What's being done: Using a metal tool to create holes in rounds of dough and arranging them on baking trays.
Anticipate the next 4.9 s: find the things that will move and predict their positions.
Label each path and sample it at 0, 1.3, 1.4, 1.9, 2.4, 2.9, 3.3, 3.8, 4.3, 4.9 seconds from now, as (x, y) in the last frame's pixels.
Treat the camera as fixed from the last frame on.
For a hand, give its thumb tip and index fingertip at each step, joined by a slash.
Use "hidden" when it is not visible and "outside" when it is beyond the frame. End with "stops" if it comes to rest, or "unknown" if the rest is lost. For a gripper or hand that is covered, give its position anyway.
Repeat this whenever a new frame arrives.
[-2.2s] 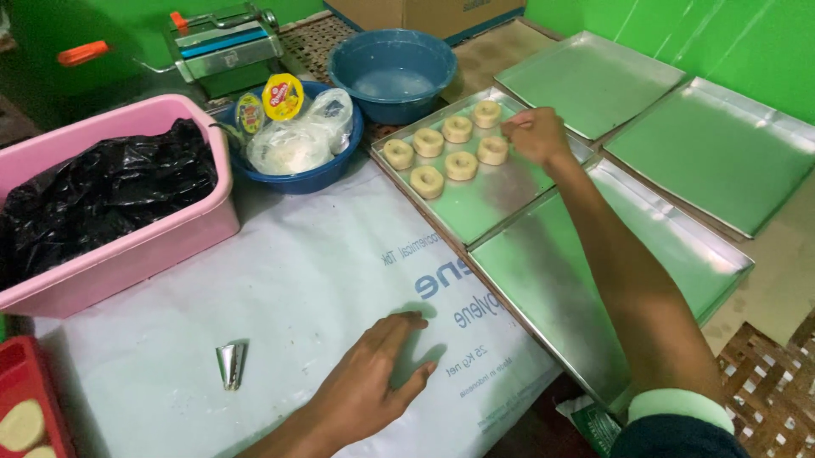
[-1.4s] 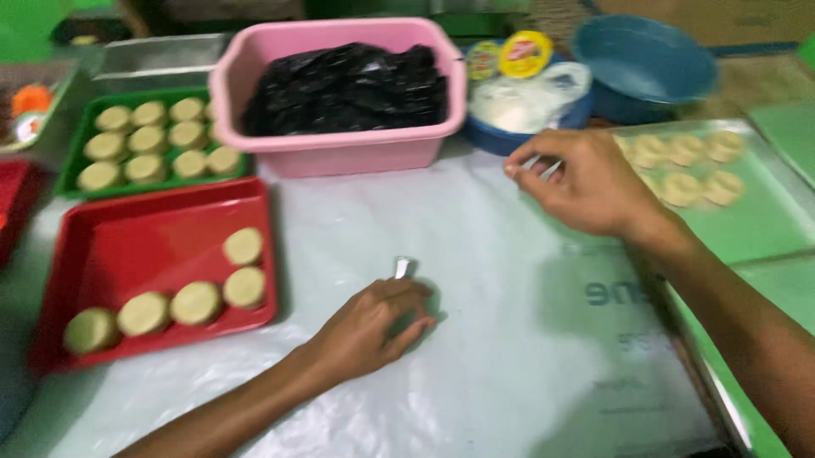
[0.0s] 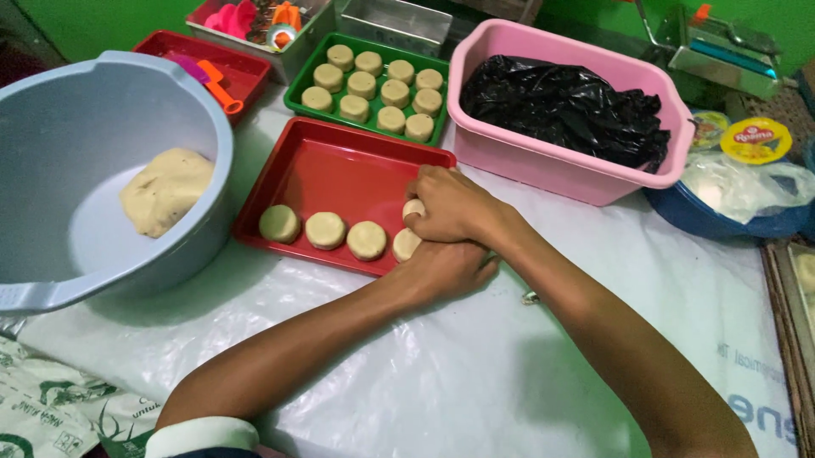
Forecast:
metal cone piping tip: (531, 298) (531, 298) (531, 298) (536, 298) (552, 282) (546, 243) (532, 248) (527, 256) stops
round of dough: (414, 211) (528, 264) (531, 265) (525, 263) stops
left hand: (495, 258)/(481, 266) (524, 295)/(526, 231) (519, 294)/(524, 233) (523, 289)/(524, 236) (519, 286)/(525, 235) (523, 288)/(525, 234) (519, 282)/(522, 234) stops
right hand: (413, 221)/(417, 211) (535, 261)/(528, 247) (538, 265)/(530, 250) (557, 321)/(548, 296) (587, 304)/(583, 289) (568, 260)/(557, 230) (549, 259)/(536, 241) (556, 260)/(531, 272) (545, 269)/(535, 271) (535, 255)/(549, 262)

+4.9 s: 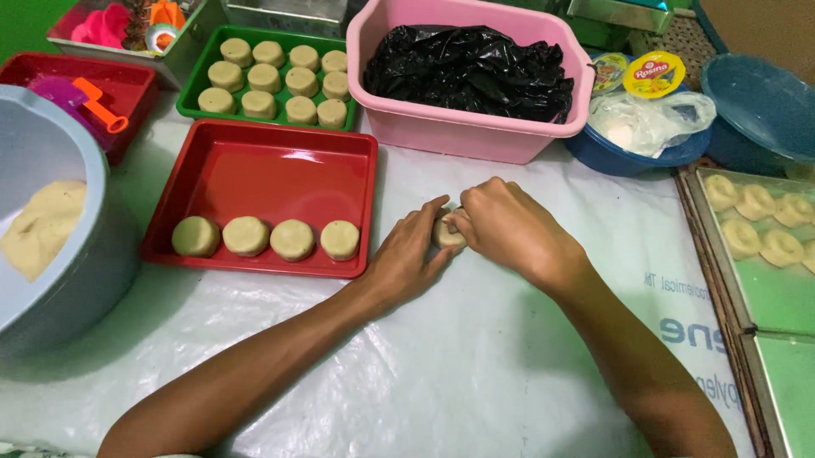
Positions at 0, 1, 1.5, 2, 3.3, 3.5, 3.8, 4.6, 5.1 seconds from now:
metal cone piping tip: (455, 224) (457, 222) (461, 221) (458, 227) (461, 220) (461, 228) (462, 223) (486, 217) (485, 245)
left hand: (448, 252)/(445, 201) (450, 254)/(442, 196) (449, 255)/(442, 195) (451, 253)/(442, 193) (451, 254)/(442, 194) (452, 255)/(443, 195) (452, 254)/(444, 195) (453, 259)/(451, 236) (456, 262)/(450, 239)
right hand: (459, 222)/(474, 226) (450, 231)/(453, 203) (464, 230)/(466, 226) (470, 238)/(458, 225) (458, 231)/(466, 217) (469, 237)/(456, 223) (462, 229)/(466, 221) (477, 225)/(486, 218) (487, 255)/(493, 248)

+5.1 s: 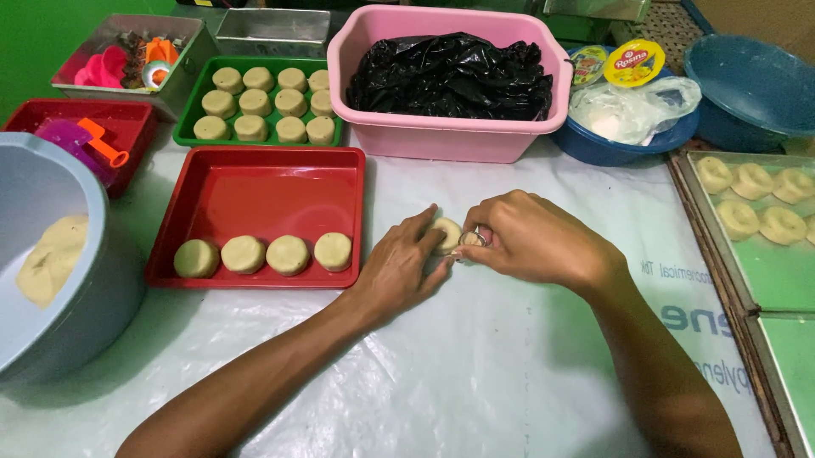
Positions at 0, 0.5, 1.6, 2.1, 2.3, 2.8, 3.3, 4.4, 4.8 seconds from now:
metal cone piping tip: (470, 242) (466, 224) (443, 233) (443, 235) (442, 233) (444, 229) (442, 230) (457, 217) (477, 219)
left hand: (447, 261)/(440, 239) (445, 263)/(439, 240) (448, 260)/(425, 226) (448, 260)/(426, 225) (448, 260)/(424, 225) (445, 262)/(426, 226) (446, 263)/(426, 226) (449, 260)/(434, 228) (452, 263)/(439, 246)
right hand: (472, 251)/(478, 244) (473, 233)/(472, 221) (464, 237)/(436, 235) (457, 235)/(437, 240) (454, 236)/(446, 241) (444, 244)/(454, 226) (438, 240)/(448, 229) (460, 228)/(458, 213) (479, 231)/(477, 215)

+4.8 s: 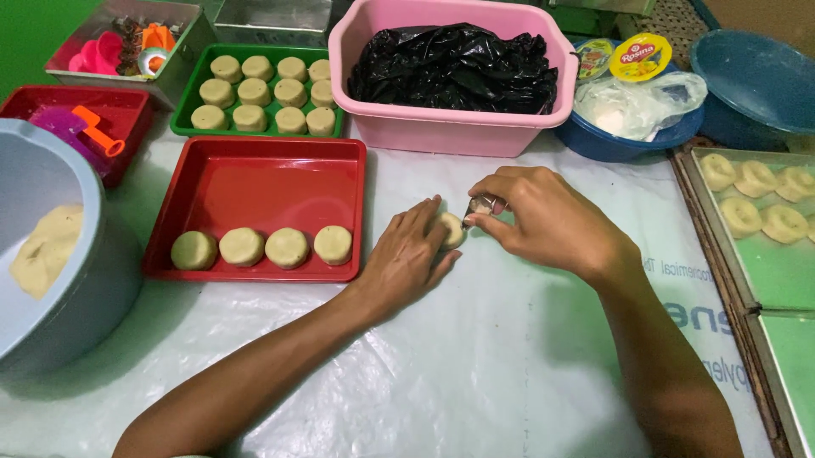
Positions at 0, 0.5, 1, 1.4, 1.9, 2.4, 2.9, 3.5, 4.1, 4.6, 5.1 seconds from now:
metal cone piping tip: (481, 209) (487, 246) (472, 274) stops
round of dough: (450, 230) (450, 230) (448, 230) (449, 235) (448, 228) (458, 202) outside outside outside outside outside
left hand: (454, 253)/(441, 236) (453, 252)/(443, 233) (447, 248)/(441, 227) (437, 232)/(431, 224) (432, 222)/(413, 191) (440, 204)/(414, 156) (642, 266)/(634, 221) (755, 326)/(755, 289) (737, 314)/(733, 272) (696, 349)/(694, 302) (551, 355)/(552, 354)
right hand: (483, 220)/(482, 204) (499, 251)/(495, 248) (478, 235)/(481, 240) (461, 226)/(453, 220) (451, 224)/(441, 204) (460, 190)/(455, 184) (785, 159)/(765, 149) outside outside outside (773, 285)/(757, 267)

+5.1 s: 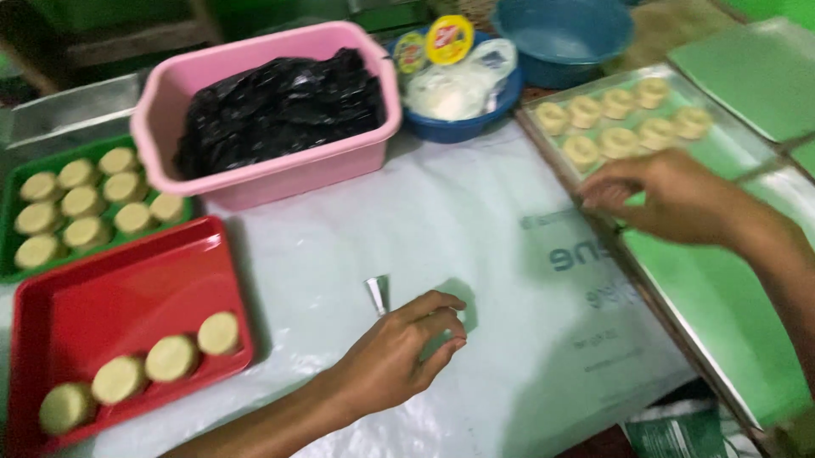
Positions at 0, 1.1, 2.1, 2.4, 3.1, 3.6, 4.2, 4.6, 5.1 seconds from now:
metal cone piping tip: (378, 293) (378, 293) (378, 293) (378, 293) (378, 293) (370, 300) (354, 326) (353, 330) (342, 243)
round of dough: (66, 408) (66, 408) (42, 390) (228, 269) (340, 260) stops
left hand: (452, 345)/(454, 343) (293, 317)/(265, 275) (328, 320)/(294, 275) (319, 304)/(284, 263) (349, 288)/(319, 237) (345, 281)/(323, 238) stops
right hand: (606, 210)/(592, 199) (59, 390)/(42, 376) (21, 415)/outside (217, 270)/(193, 247) (342, 260)/(333, 243) (366, 298)/(374, 290) (378, 285)/(360, 278) (367, 334)/(350, 331) (349, 254)/(333, 238)

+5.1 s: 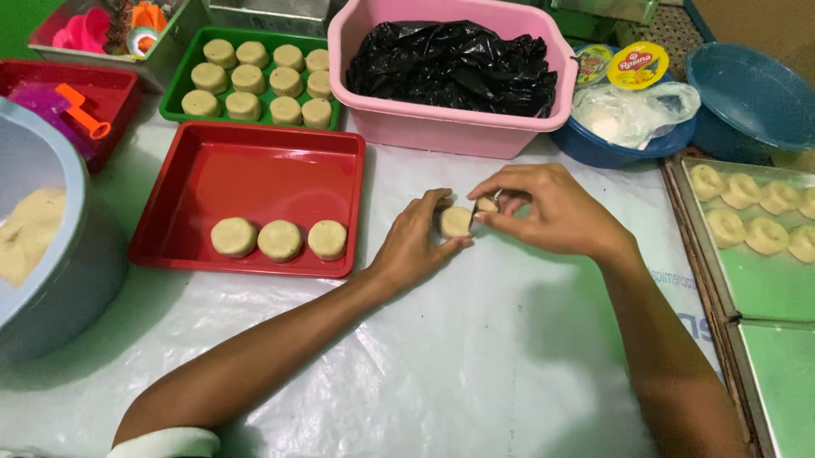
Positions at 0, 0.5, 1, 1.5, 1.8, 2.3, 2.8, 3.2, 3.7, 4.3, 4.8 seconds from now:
metal cone piping tip: (485, 207) (469, 207) (469, 212) (467, 216) stops
right hand: (488, 220)/(478, 199) (477, 217)/(464, 205) (488, 215)/(461, 203) (485, 218)/(456, 212) (479, 217)/(464, 213) (460, 212)/(476, 209) (477, 216)/(466, 210) (461, 214)/(467, 206) (468, 219)/(467, 213) (477, 224)/(461, 217) (467, 218)/(468, 215)

